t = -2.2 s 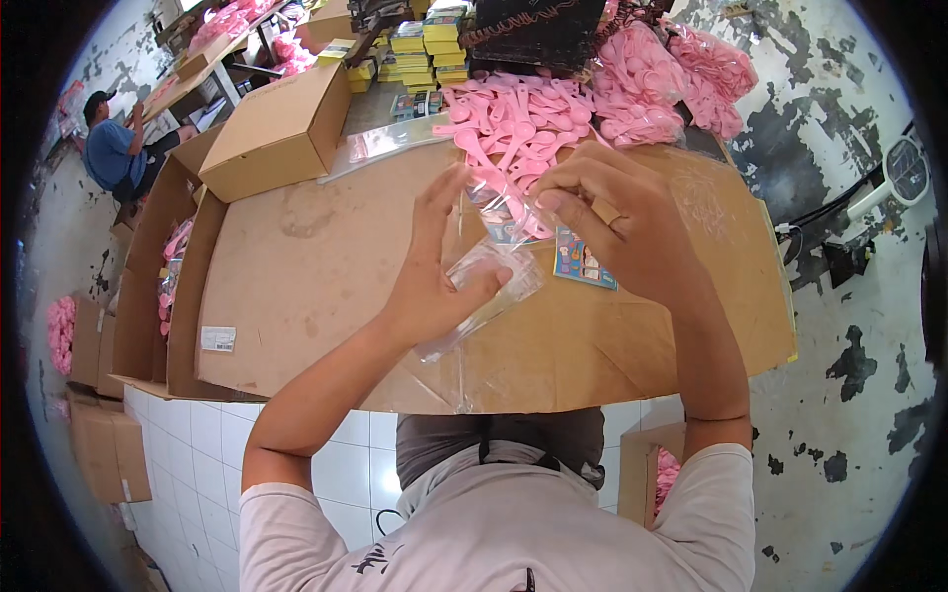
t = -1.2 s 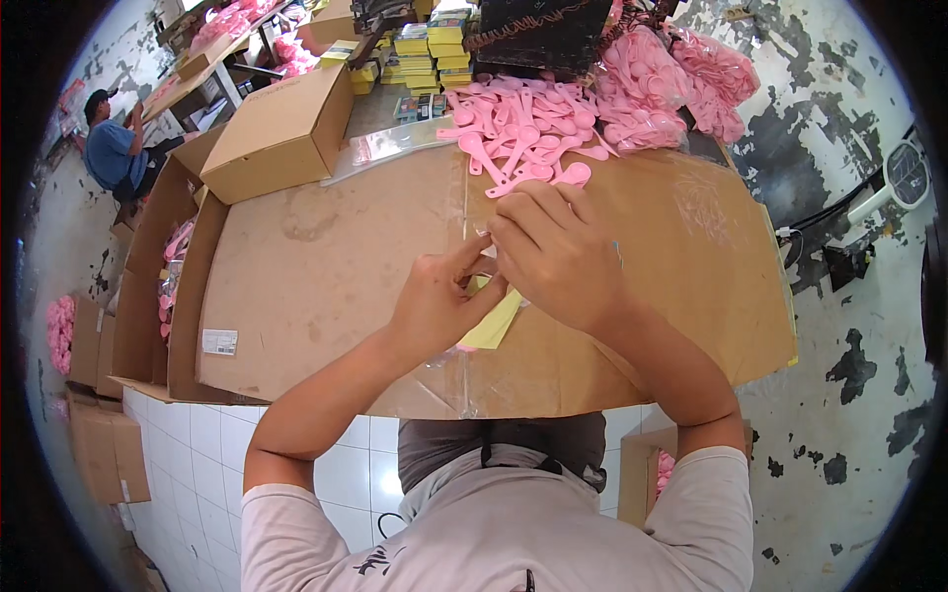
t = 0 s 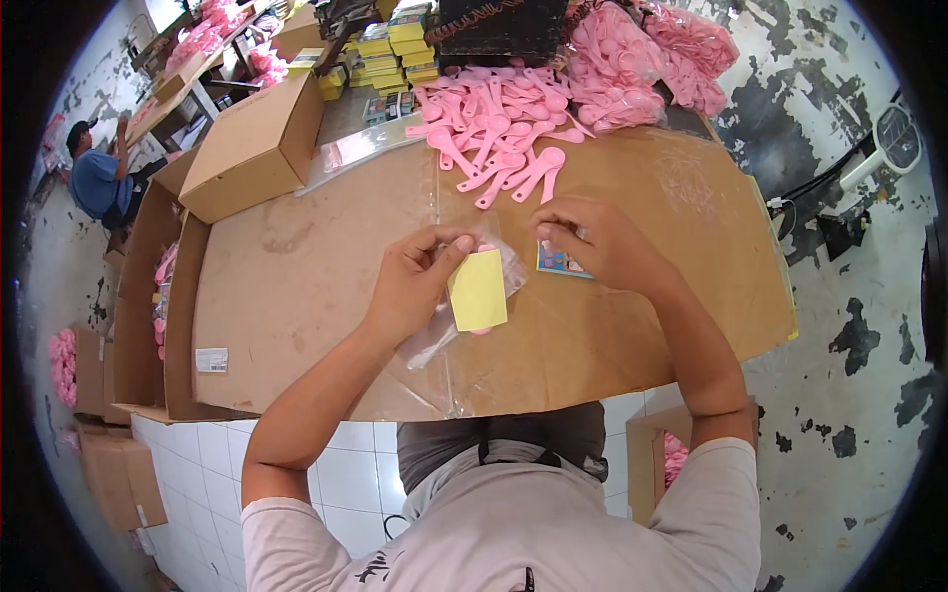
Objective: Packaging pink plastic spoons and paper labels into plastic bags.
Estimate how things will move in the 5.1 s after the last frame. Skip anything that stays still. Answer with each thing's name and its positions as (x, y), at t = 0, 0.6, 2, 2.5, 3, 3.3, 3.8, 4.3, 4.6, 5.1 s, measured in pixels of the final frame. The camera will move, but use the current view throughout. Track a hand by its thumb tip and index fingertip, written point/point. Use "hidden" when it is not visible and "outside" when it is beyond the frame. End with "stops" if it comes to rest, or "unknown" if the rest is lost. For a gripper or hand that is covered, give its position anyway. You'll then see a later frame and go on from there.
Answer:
clear bag packed with pink spoon and label: (478, 287) (478, 284) (498, 289) (498, 287) (489, 279) (333, 257) hidden hidden hidden hidden
blue and yellow paper label: (560, 259) (560, 259) (560, 259) (560, 259) (560, 259) (560, 259) (576, 250) (555, 257) (518, 264) (534, 227)
left hand: (468, 243)/(479, 241) (466, 245)/(476, 231) (463, 260)/(475, 250) (468, 260)/(474, 244) (473, 281)/(475, 260) (295, 273)/(291, 255) (420, 265)/(417, 241) (458, 262)/(450, 250) (443, 237)/(447, 230) (471, 262)/(473, 246)
right hand: (561, 219)/(552, 205) (710, 177)/(708, 164) (530, 252)/(517, 248) (523, 261)/(513, 236) (522, 270)/(504, 231) (549, 239)/(541, 213) (579, 236)/(574, 218) (552, 261)/(545, 248) (531, 269)/(518, 256) (542, 240)/(537, 212)

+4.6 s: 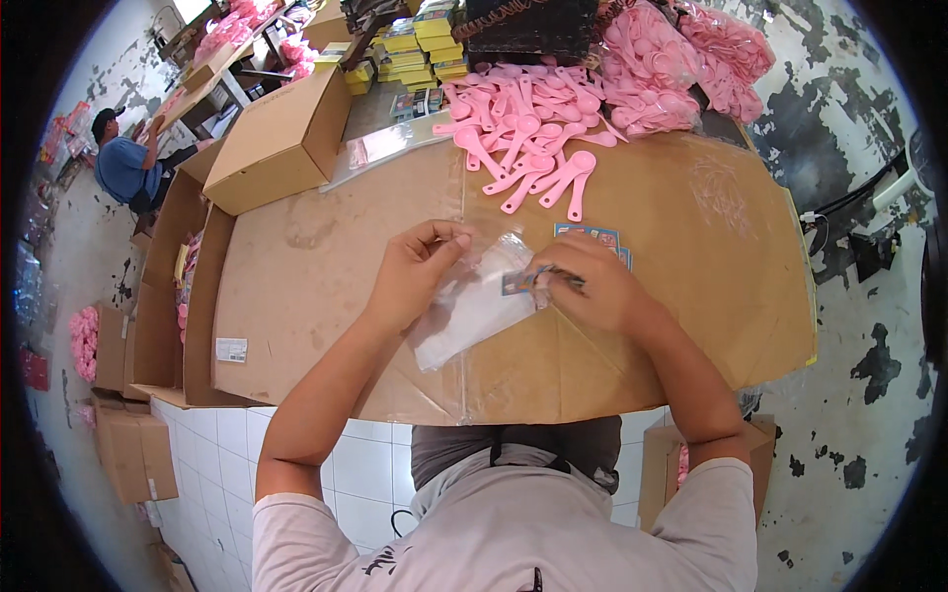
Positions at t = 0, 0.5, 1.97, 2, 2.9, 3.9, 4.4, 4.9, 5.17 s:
clear plastic bag: (474, 292) (489, 297) (495, 294) (495, 293) (495, 292) (499, 297) (501, 315) (515, 281) (512, 296)
blue and yellow paper label: (536, 280) (553, 244) (483, 306) (483, 304) (484, 304) (485, 309) (465, 333) (475, 324) (464, 344)
pink plastic spoon: (579, 184) (579, 184) (578, 194) (580, 192) (556, 220) (521, 258) (493, 334) hidden hidden
left hand: (466, 240)/(471, 233) (494, 267)/(497, 250) (506, 275)/(512, 239) (506, 273)/(511, 239) (505, 268)/(512, 243) (507, 273)/(513, 244) (510, 282)/(524, 250) (507, 280)/(508, 218) (495, 262)/(506, 227)
right hand: (555, 277)/(543, 264) (567, 248)/(564, 218) (584, 197)/(568, 181) (585, 196)/(567, 179) (564, 193)/(556, 178) (548, 228)/(543, 196) (542, 267)/(525, 251) (538, 243)/(537, 221) (527, 248)/(525, 219)

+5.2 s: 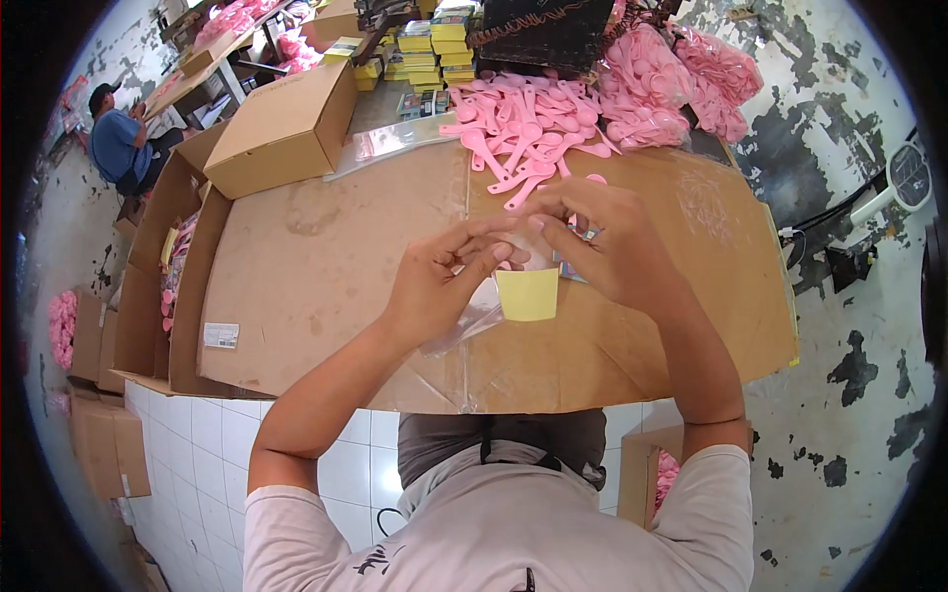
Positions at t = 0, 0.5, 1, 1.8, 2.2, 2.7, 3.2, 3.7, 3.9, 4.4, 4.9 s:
clear plastic bag: (526, 281) (517, 309) (530, 299) (525, 280) (525, 287) (533, 283) (527, 291) (523, 286) (521, 277) (249, 148) hidden
blue and yellow paper label: (527, 293) (516, 317) (530, 304) (525, 281) (525, 288) (535, 286) (527, 291) (523, 286) (521, 277) (242, 146) hidden
pink plastic spoon: hidden hidden hidden (503, 252) (509, 317) (510, 264) (514, 294) (518, 323) (516, 313) (276, 150) hidden
left hand: (505, 252)/(515, 221) (503, 269)/(508, 229) (505, 253)/(509, 224) (493, 239)/(501, 220) (495, 249)/(505, 237) (497, 265)/(509, 229) (485, 263)/(505, 255) (490, 258)/(501, 247) (496, 247)/(502, 226) (243, 187)/(256, 169) (474, 256)/(467, 231)
right hand: (539, 239)/(538, 213) (521, 236)/(519, 212) (723, 200)/(720, 184) (539, 259)/(527, 244) (551, 247)/(538, 239) (553, 251)/(540, 242) (556, 253)/(542, 252) (544, 274)/(530, 239) (539, 280)/(523, 241) (561, 244)/(550, 221) (597, 259)/(594, 236)

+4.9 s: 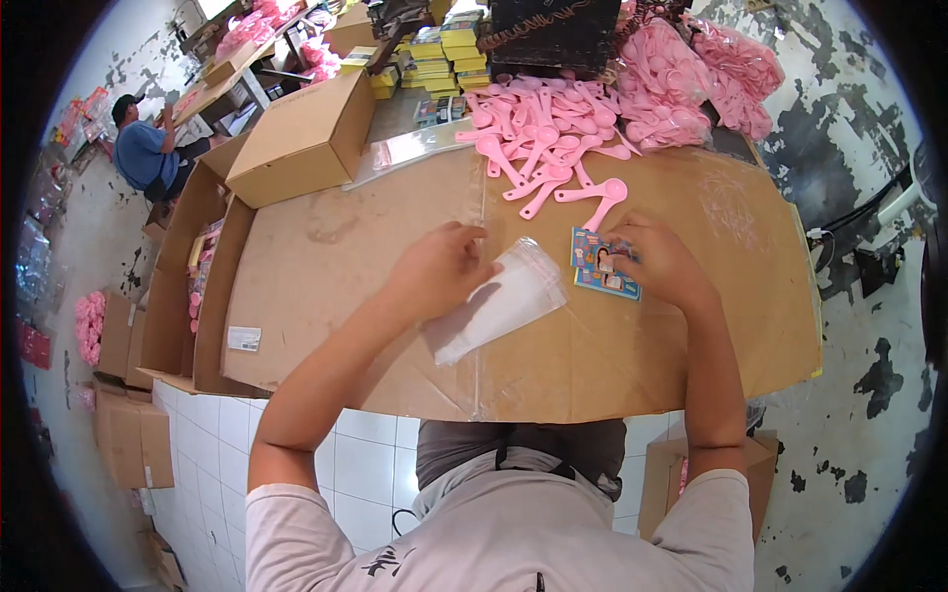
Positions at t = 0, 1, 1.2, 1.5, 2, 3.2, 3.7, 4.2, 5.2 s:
clear plastic bag: (499, 300) (488, 302) (487, 301) (485, 298) (488, 269) (512, 290) (515, 292) (519, 295) (543, 300)
blue and yellow paper label: (604, 262) (534, 302) (537, 302) (537, 301) (558, 263) (511, 292) (510, 295) (517, 294) (539, 304)
pink plastic spoon: (604, 203) (604, 203) (604, 203) (604, 203) (604, 203) (604, 203) (598, 216) (566, 217) (543, 308)
left hand: (488, 263)/(481, 238) (504, 278)/(504, 255) (504, 274)/(506, 250) (493, 256)/(495, 244) (489, 232)/(481, 195) (519, 272)/(518, 231) (521, 268)/(530, 251) (526, 275)/(535, 252) (529, 276)/(542, 246)
right hand: (614, 265)/(611, 241) (551, 305)/(547, 292) (551, 305)/(546, 290) (554, 303)/(543, 286) (568, 277)/(564, 258) (548, 280)/(536, 259) (596, 201)/(584, 181) (574, 209)/(586, 162) (570, 254)/(565, 243)

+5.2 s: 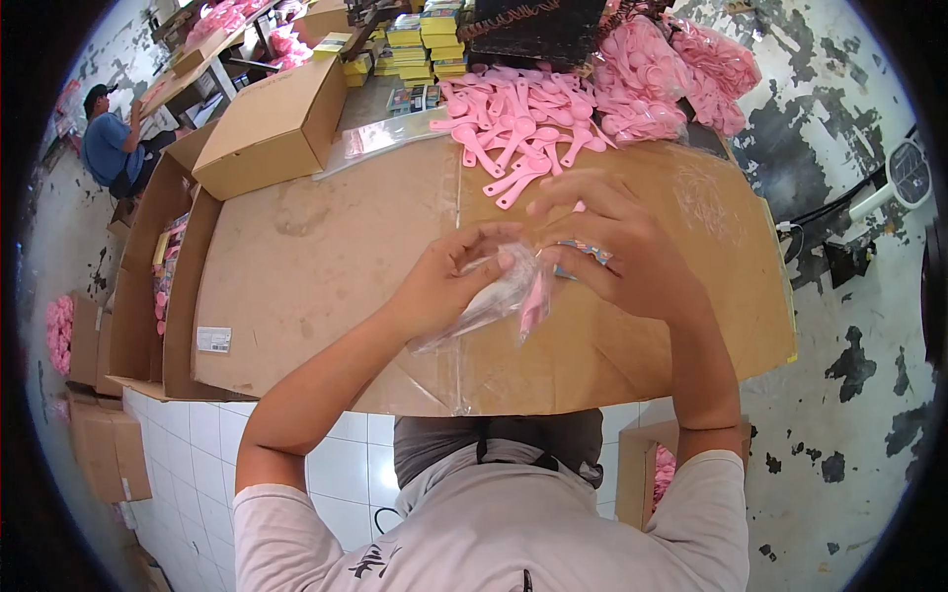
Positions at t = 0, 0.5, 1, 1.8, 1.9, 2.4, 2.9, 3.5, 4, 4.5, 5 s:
clear plastic bag: (533, 292) (544, 288) (512, 316) (518, 280) (516, 278) (522, 273) (521, 282) (521, 283) (514, 266) (147, 221) hidden
blue and yellow paper label: (533, 296) (543, 301) (512, 322) (519, 287) (517, 284) (522, 274) (521, 284) (521, 280) (514, 263) (146, 226) hidden
pink plastic spoon: (535, 300) (510, 321) (487, 340) (518, 324) (518, 321) (515, 309) (513, 319) (517, 321) (519, 307) (153, 187) hidden
left hand: (511, 267)/(523, 237) (517, 267)/(528, 232) (505, 278)/(511, 247) (495, 245)/(499, 218) (493, 242)/(496, 215) (490, 234)/(500, 221) (491, 251)/(499, 238) (489, 252)/(499, 239) (496, 266)/(501, 231) (241, 220)/(249, 193) (470, 260)/(462, 249)
right hand: (558, 245)/(552, 234) (567, 228)/(563, 214) (530, 253)/(531, 232) (659, 213)/(659, 187) (585, 247)/(579, 218) (539, 256)/(524, 237) (550, 247)/(538, 240) (545, 255)/(534, 239) (545, 266)/(531, 232) (591, 246)/(588, 221) (591, 260)/(589, 243)

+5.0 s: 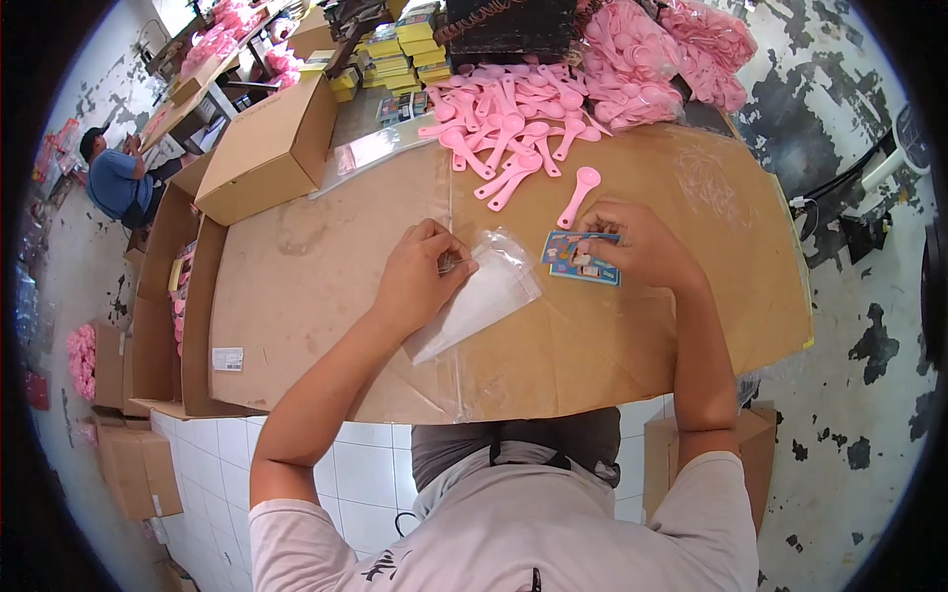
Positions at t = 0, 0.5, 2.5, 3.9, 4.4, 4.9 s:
clear plastic bag: (477, 299) (455, 276) (490, 271) (486, 291) (487, 289) (506, 265)
blue and yellow paper label: (579, 252) (521, 273) (494, 263) (465, 294) (469, 292) (449, 283)
pink plastic spoon: (579, 195) (579, 195) (579, 195) (523, 221) (490, 298) (516, 265)
left hand: (468, 265)/(459, 253) (447, 241)/(443, 218) (493, 279)/(486, 229) (496, 280)/(499, 251) (488, 270)/(496, 247) (481, 265)/(486, 221)
right hand: (590, 255)/(587, 238) (542, 279)/(527, 262) (529, 260)/(520, 231) (527, 206)/(525, 159) (529, 236)/(516, 214) (532, 237)/(516, 226)

